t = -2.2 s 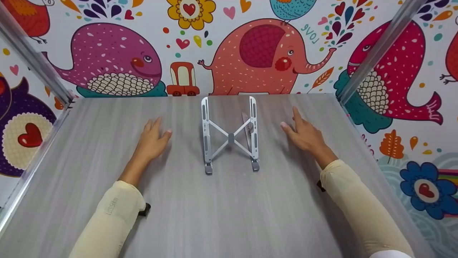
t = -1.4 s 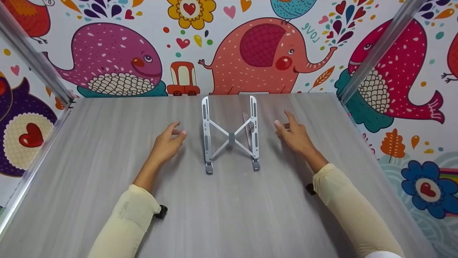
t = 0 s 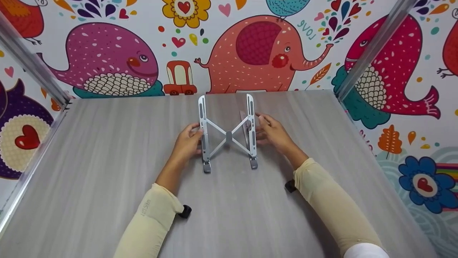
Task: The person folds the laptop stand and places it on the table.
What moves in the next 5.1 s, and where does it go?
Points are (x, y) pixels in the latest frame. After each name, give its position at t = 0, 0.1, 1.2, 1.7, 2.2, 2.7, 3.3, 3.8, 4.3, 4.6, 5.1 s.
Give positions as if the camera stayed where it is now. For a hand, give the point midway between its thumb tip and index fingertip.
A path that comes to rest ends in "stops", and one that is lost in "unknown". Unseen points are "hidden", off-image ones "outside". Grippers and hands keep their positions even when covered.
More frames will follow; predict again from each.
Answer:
right hand: (257, 118) (255, 118) (251, 125) (251, 125) (250, 125) (249, 128) stops

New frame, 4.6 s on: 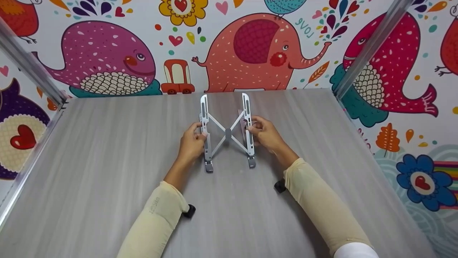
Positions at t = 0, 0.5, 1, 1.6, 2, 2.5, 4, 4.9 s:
left hand: (205, 132) (207, 132) (210, 133) (214, 132) (217, 132) (219, 132) (223, 131) (224, 131)
right hand: (246, 128) (246, 128) (245, 127) (245, 128) (244, 128) (243, 128) (237, 128) (234, 128)

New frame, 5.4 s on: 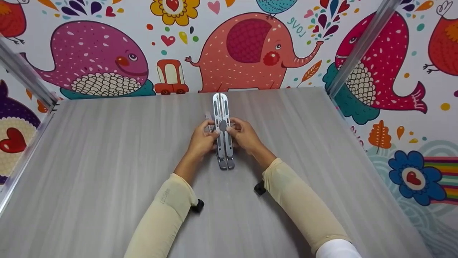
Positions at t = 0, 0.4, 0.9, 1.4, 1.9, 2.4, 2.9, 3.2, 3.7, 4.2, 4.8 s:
left hand: (219, 131) (218, 131) (216, 131) (218, 140) (223, 151) (222, 153) (221, 150) (221, 150) (221, 151) (224, 154) (219, 155)
right hand: (225, 127) (223, 128) (222, 127) (223, 124) (221, 109) (213, 104) (210, 103) (209, 105) (209, 104) (210, 105) (218, 103)

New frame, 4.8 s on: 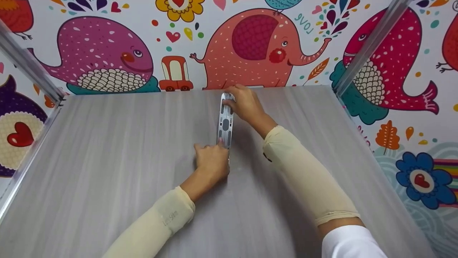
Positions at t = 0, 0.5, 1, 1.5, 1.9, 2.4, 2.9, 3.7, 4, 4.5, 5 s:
silver folding laptop stand: (225, 125) (221, 125) (222, 126) (222, 128) (221, 128) (223, 126) (222, 126) (222, 127) (222, 127) (222, 131) (221, 133)
left hand: (223, 153) (204, 147) (201, 144) (199, 143) (199, 142) (199, 142) (192, 151) (188, 151) (188, 150) (188, 142) (188, 138)
right hand: (223, 101) (234, 105) (238, 113) (240, 116) (238, 116) (246, 105) (244, 121) (242, 129) (243, 130) (245, 136) (247, 151)

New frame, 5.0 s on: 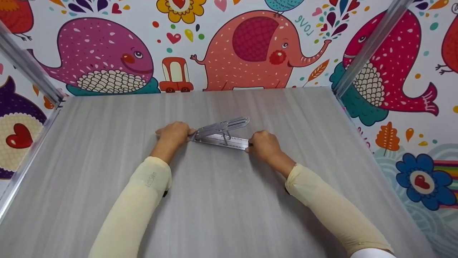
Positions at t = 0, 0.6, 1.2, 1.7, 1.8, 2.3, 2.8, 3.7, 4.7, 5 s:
silver folding laptop stand: (221, 134) (221, 136) (221, 137) (222, 137) (222, 137) (222, 137) (223, 137) (226, 138) (229, 141) (231, 142)
left hand: (189, 139) (193, 131) (194, 130) (197, 129) (200, 129) (212, 130) (216, 131) (218, 131) (226, 130) (229, 131)
right hand: (248, 152) (247, 162) (245, 164) (246, 164) (245, 162) (245, 158) (246, 160) (245, 164) (232, 180) (232, 181)

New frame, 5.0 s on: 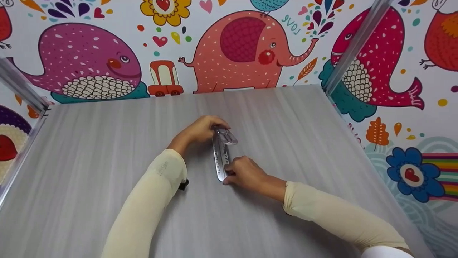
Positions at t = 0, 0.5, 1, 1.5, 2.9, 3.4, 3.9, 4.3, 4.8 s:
left hand: (220, 133) (222, 134) (219, 134) (213, 132) (210, 142) (208, 142) (209, 138) (207, 133) (207, 129)
right hand: (226, 184) (225, 182) (227, 182) (225, 179) (227, 142) (226, 143) (226, 138) (224, 133) (221, 132)

